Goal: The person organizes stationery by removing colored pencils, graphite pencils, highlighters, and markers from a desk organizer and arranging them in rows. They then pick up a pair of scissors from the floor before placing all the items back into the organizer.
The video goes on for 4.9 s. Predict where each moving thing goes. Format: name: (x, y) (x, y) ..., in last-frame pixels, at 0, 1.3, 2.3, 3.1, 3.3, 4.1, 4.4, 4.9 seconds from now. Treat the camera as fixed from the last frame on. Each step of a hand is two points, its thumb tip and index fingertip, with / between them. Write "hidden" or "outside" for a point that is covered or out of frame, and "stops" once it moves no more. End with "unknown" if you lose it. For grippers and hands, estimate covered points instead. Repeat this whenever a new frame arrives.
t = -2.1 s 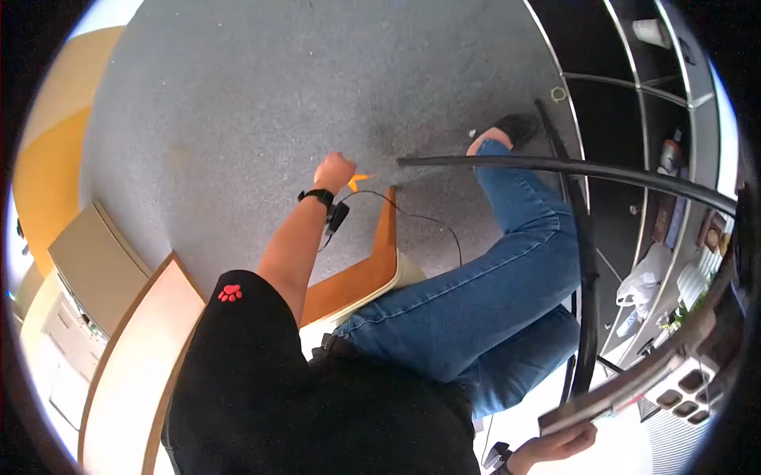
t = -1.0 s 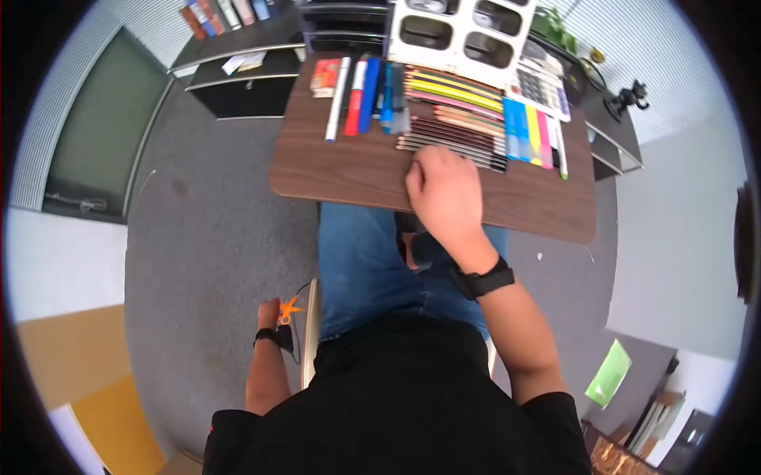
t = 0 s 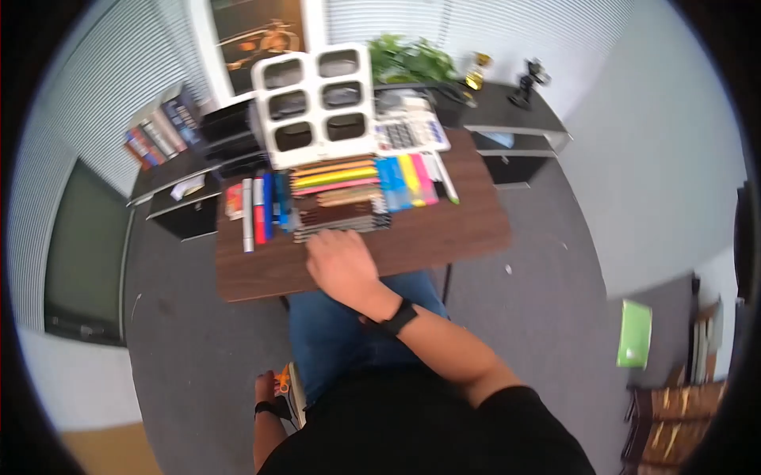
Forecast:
orange scissors: (282, 380) (273, 380) (278, 385) (277, 391) (276, 388) (264, 369) (261, 369) (265, 360)
left hand: (270, 371)/(276, 376) (269, 367)/(272, 372) (268, 376)/(275, 381) (271, 382)/(275, 387) (269, 375)/(273, 383) (262, 351)/(262, 354) (258, 354)/(257, 356) (255, 349)/(256, 354)
right hand: (314, 258)/(316, 252) (320, 256)/(319, 248) (318, 255)/(317, 249) (329, 247)/(333, 246) (329, 248)/(335, 251) (327, 257)/(332, 257) (328, 257)/(331, 254) (324, 253)/(329, 251)

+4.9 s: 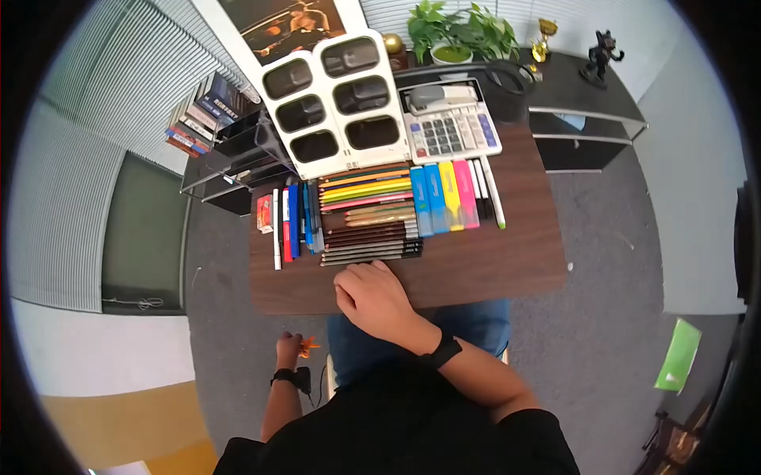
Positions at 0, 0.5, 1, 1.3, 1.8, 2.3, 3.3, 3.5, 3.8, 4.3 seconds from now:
orange scissors: (307, 346) (253, 322) (325, 280) (382, 284) (382, 304) (443, 291) (453, 285) (451, 283) (444, 280) (442, 278)
left hand: (298, 336)/(299, 340) (241, 320)/(246, 327) (292, 290)/(287, 287) (350, 287)/(349, 281) (335, 323)/(344, 302) (210, 222)/(210, 206) (244, 142)/(239, 138) (243, 144)/(236, 140) (240, 142)/(237, 138) (242, 143)/(242, 132)
right hand: (341, 288)/(346, 287) (336, 290)/(337, 287) (319, 323)/(323, 304) (363, 292)/(362, 280) (357, 314)/(360, 301) (422, 308)/(414, 299) (435, 301)/(429, 291) (435, 294)/(429, 286) (439, 287)/(433, 287) (438, 288)/(429, 290)

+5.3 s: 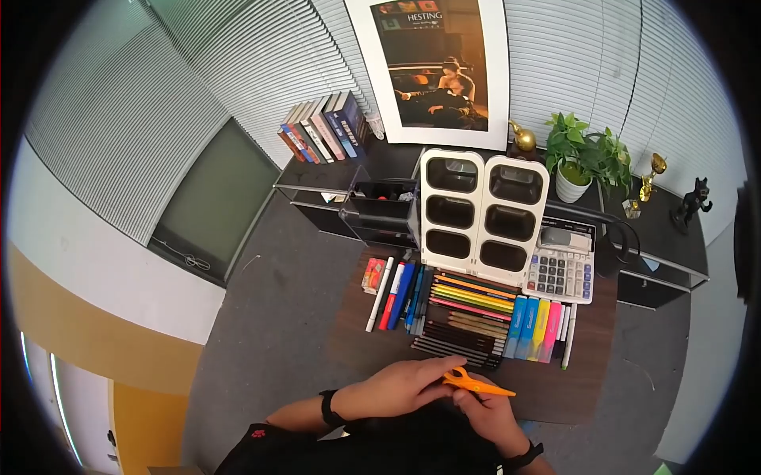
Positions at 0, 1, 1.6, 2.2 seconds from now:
orange scissors: (476, 385) (362, 181) (381, 185) (381, 185)
left hand: (449, 395)/(463, 357) (354, 183)/(354, 174) (336, 192)/(329, 173) (348, 198)/(350, 186)
right hand: (451, 396)/(449, 383) (514, 393)/(510, 386) stops

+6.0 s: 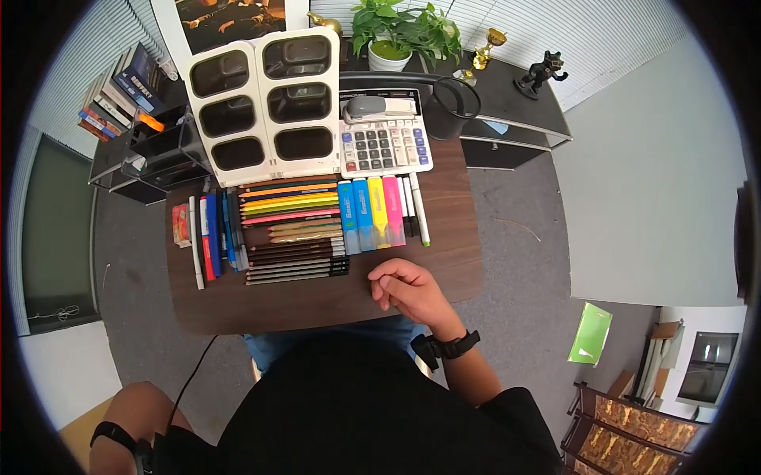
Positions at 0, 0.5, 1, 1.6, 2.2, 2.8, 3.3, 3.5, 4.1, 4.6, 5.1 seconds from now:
gray pencil with black end: (297, 278) (297, 278) (297, 278) (301, 277) (312, 287) (322, 294) (307, 286) (305, 289) (301, 288) (259, 254) (253, 282)
gray pencil with black end: (297, 273) (297, 273) (297, 273) (297, 273) (297, 273) (297, 273) (297, 273) (297, 273) (297, 273) (298, 275) (322, 276)

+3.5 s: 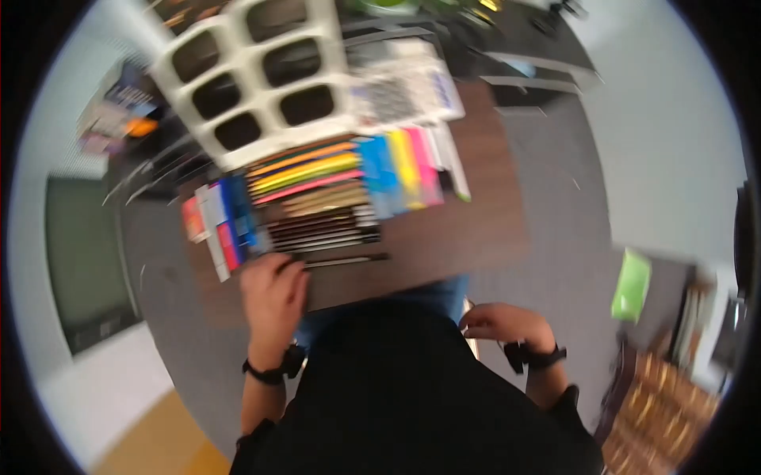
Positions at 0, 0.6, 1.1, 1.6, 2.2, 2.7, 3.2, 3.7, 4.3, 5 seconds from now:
gray pencil with black end: (337, 261) (326, 263) (284, 231) (289, 262) (367, 259) (361, 267) (359, 271) (328, 277) stops
gray pencil with black end: (327, 246) (327, 246) (325, 249) (351, 246) (396, 283) (367, 266) (362, 270) (329, 277) (327, 279) (333, 282)
gray pencil with black end: (326, 240) (326, 240) (326, 240) (326, 240) (326, 240) (326, 240) (326, 240) (326, 240) (366, 246) (467, 256)
left hand: (302, 277)/(298, 266) (310, 270)/(312, 260) (274, 286)/(288, 266) (288, 294)/(298, 285) (342, 289)/(365, 282) (346, 303)/(364, 289) (346, 305)/(365, 294) (331, 295)/(352, 294) (330, 296)/(353, 295) (332, 299)/(353, 300)
right hand: (467, 332)/(464, 325) (471, 304)/(473, 294) (368, 263)/(361, 252) (388, 259)/(383, 250) (401, 268)/(402, 242) (368, 251)/(365, 233) (358, 256)/(362, 253) (357, 255)/(364, 239) (414, 248)/(418, 244) (475, 246)/(478, 244)

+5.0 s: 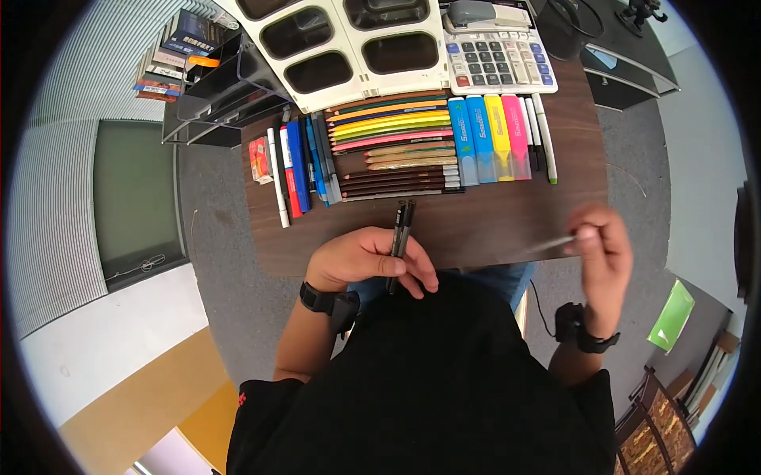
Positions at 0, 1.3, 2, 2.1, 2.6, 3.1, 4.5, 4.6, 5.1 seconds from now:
gray pencil with black end: (396, 245) (407, 244) (407, 244) (406, 245) (406, 250) (403, 251) (395, 249) (396, 249) (430, 249)
gray pencil with black end: (403, 245) (411, 245) (412, 245) (412, 246) (411, 251) (407, 252) (402, 250) (403, 251) (436, 249)
gray pencil with black end: (552, 243) (417, 246) (417, 247) (416, 248) (416, 253) (412, 253) (407, 252) (408, 252) (440, 250)
gray pencil with black end: (402, 194) (402, 194) (402, 194) (402, 194) (402, 194) (402, 194) (459, 211) (490, 207) (453, 251)
left hand: (404, 264)/(426, 268) (413, 270)/(436, 268) (416, 271)/(436, 268) (416, 272)/(436, 269) (415, 274)/(440, 270) (415, 271)/(440, 269) (412, 268)/(429, 277) (411, 266)/(430, 273) (445, 263)/(466, 265)
right hand: (566, 235)/(568, 233) (426, 225)/(426, 201) (422, 227)/(428, 212) (422, 226)/(426, 213) (416, 230)/(421, 227) (408, 234)/(417, 233) (511, 219)/(513, 211) (554, 210)/(553, 203) (474, 198)/(474, 194)

